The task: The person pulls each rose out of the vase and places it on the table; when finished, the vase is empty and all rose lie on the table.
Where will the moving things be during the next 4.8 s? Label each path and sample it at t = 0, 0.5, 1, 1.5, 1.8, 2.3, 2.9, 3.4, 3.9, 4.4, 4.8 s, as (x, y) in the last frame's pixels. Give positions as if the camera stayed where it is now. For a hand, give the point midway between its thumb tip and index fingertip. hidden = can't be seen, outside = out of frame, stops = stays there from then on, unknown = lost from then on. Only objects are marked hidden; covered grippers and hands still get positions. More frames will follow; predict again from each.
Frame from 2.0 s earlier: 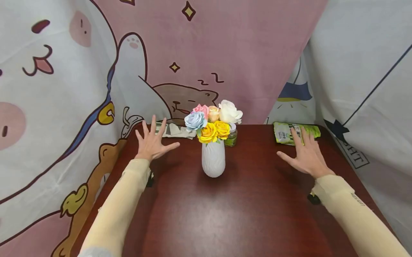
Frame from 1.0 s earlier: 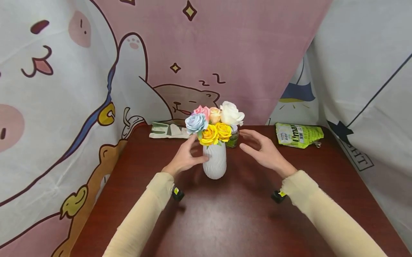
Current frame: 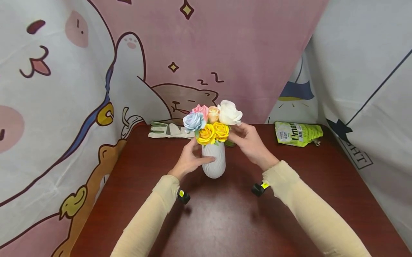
white rose: (230, 114) (231, 116) (233, 118) (235, 115) (235, 115) (236, 112) (241, 104) (243, 98) (242, 93) (245, 87) (250, 83)
right hand: (228, 127) (225, 131) (225, 128) (226, 125) (226, 123) (227, 122) (233, 115) (234, 111) (235, 108) (237, 104) (239, 99)

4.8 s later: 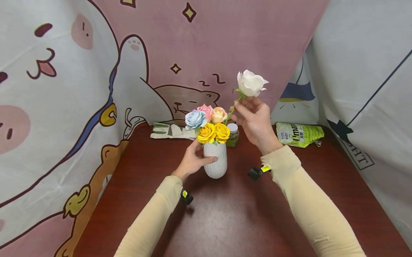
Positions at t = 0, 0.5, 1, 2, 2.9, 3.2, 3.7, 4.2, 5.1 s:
white rose: (251, 84) (256, 82) (261, 78) (276, 71) (291, 69) (297, 68) (308, 69) (302, 76) (284, 111)
right hand: (241, 100) (243, 98) (249, 94) (262, 86) (276, 84) (281, 82) (292, 82) (293, 91) (284, 125)

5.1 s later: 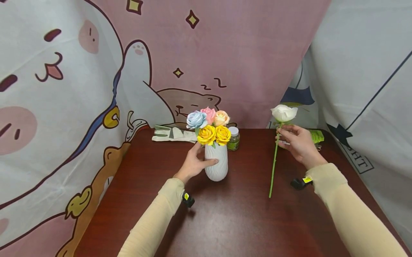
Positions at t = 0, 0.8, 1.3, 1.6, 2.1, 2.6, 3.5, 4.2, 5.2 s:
white rose: (284, 114) (265, 140) (257, 149) (251, 153) (248, 157) stops
right hand: (284, 128) (270, 152) (263, 163) (258, 166) (256, 170) (261, 168) (238, 132) (226, 129) (225, 128)

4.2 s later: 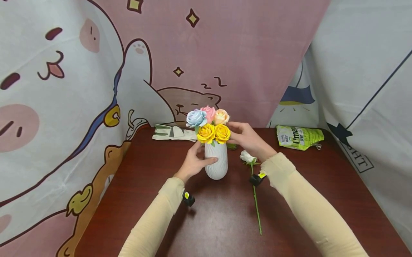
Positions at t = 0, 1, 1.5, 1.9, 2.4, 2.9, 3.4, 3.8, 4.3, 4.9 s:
peach rose: (221, 117) (221, 116) (222, 114) (223, 114) (224, 109) (225, 103) (227, 101) (225, 101) (228, 91) (233, 87)
right hand: (226, 128) (225, 127) (223, 127) (223, 127) (225, 122) (225, 116) (226, 115) (227, 115) (231, 109) (233, 106)

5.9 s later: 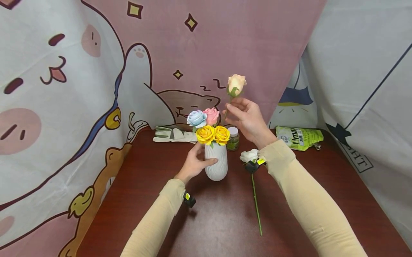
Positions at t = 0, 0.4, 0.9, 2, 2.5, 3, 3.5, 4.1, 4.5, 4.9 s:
peach rose: (236, 85) (243, 83) (252, 78) (262, 67) (274, 64) (291, 62) (303, 67) (298, 87) (292, 103) (287, 118)
right hand: (231, 103) (235, 100) (243, 94) (251, 85) (261, 82) (275, 78) (288, 81) (289, 102) (287, 119) (286, 134)

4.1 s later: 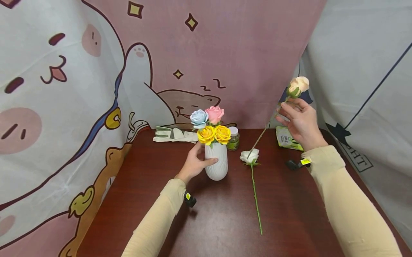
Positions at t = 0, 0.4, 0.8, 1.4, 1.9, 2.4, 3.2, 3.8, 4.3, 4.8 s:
peach rose: (298, 86) (292, 102) (286, 117) (274, 141) (269, 153) (268, 159) (264, 159) stops
right hand: (289, 101) (287, 118) (286, 133) (277, 156) (274, 166) (274, 172) (276, 170) (272, 151) (252, 134) (232, 126)

